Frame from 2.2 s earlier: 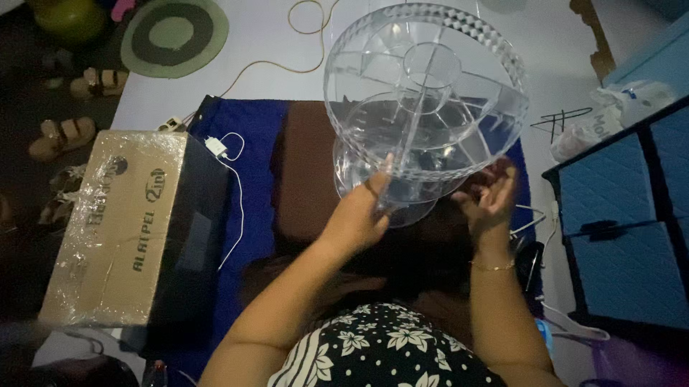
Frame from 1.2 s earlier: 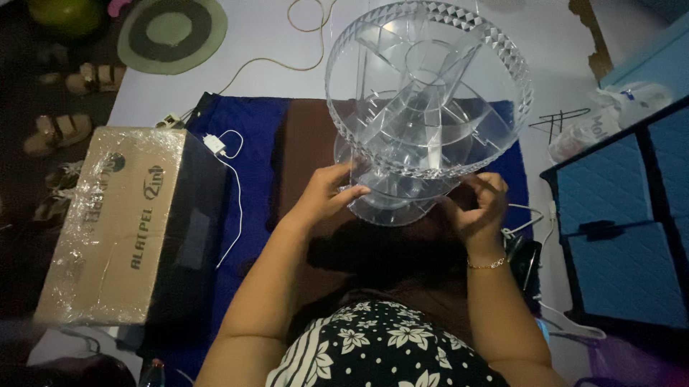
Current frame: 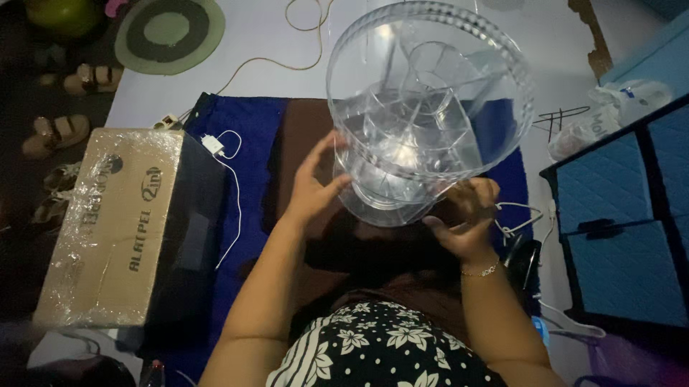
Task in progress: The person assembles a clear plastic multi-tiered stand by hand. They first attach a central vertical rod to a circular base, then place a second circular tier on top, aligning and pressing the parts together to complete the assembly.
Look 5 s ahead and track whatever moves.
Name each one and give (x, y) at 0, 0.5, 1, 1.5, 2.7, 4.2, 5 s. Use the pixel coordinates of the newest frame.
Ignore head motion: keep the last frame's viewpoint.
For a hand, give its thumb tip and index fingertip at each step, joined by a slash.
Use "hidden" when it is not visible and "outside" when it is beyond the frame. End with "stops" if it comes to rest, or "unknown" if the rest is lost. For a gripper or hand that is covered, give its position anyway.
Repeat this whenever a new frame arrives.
left hand: (355, 179)/(336, 133) (379, 215)/(324, 141) (377, 206)/(325, 143) (355, 191)/(322, 140) (375, 212)/(360, 180) (366, 217)/(356, 179) (369, 211)/(357, 180)
right hand: (424, 219)/(450, 185) (433, 210)/(500, 140) (424, 206)/(442, 168) (423, 225)/(436, 181) (429, 215)/(438, 182) (422, 205)/(469, 173) (413, 213)/(426, 186)

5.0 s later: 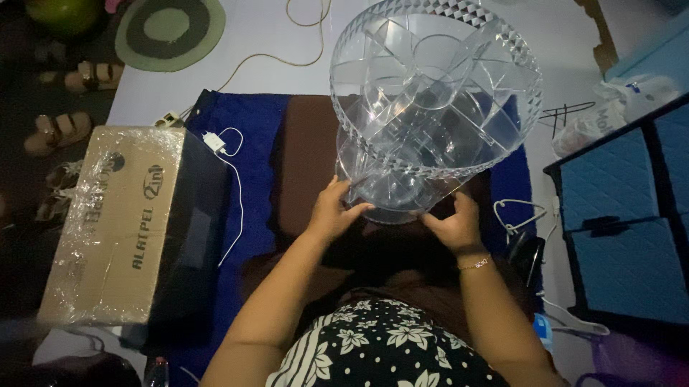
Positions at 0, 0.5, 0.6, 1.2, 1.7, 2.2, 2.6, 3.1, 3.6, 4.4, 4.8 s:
left hand: (372, 209)/(361, 178) (373, 213)/(360, 174) (365, 218)/(354, 177) (357, 202)/(334, 157) (384, 187)/(377, 137) (359, 177)/(341, 110) (393, 205)/(379, 125) (393, 205)/(377, 131) (395, 207)/(368, 121) (392, 210)/(370, 129) (387, 212)/(362, 122)
right hand: (417, 211)/(430, 183) (412, 217)/(436, 176) (409, 223)/(443, 174) (456, 203)/(498, 173) (475, 205)/(491, 147) (428, 238)/(446, 167) (457, 212)/(466, 140) (457, 201)/(469, 133) (425, 242)/(440, 164) (467, 201)/(500, 127) (468, 250)/(469, 165)

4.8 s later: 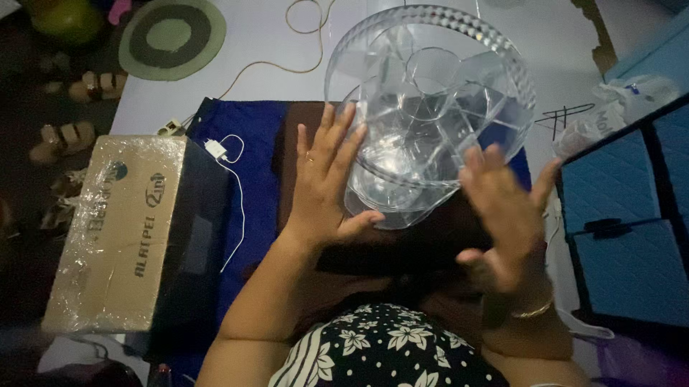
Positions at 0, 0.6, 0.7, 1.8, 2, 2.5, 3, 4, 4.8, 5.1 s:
left hand: (387, 213)/(363, 125) (384, 211)/(355, 125) (386, 213)/(357, 125) (403, 222)/(386, 142) (407, 217)/(392, 137) (393, 207)/(371, 121) (444, 140)/(416, 50) (370, 215)/(311, 121) (366, 210)/(334, 130) (368, 221)/(334, 162)
right hand: (467, 249)/(467, 166) (479, 220)/(480, 150) (485, 227)/(483, 145) (468, 186)/(478, 131) (451, 152)/(488, 76) (445, 145)/(480, 71) (446, 95)/(465, 24) (507, 164)/(512, 125) (492, 171)/(481, 133) (465, 187)/(465, 152)

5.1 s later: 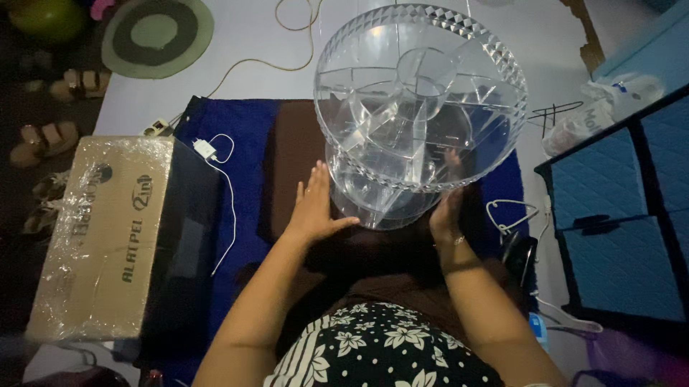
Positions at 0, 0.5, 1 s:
left hand: (358, 224)/(321, 164) (346, 227)/(322, 191) (293, 153)/(257, 100)
right hand: (453, 188)/(452, 153) (432, 204)/(435, 188) (427, 210)/(436, 193)

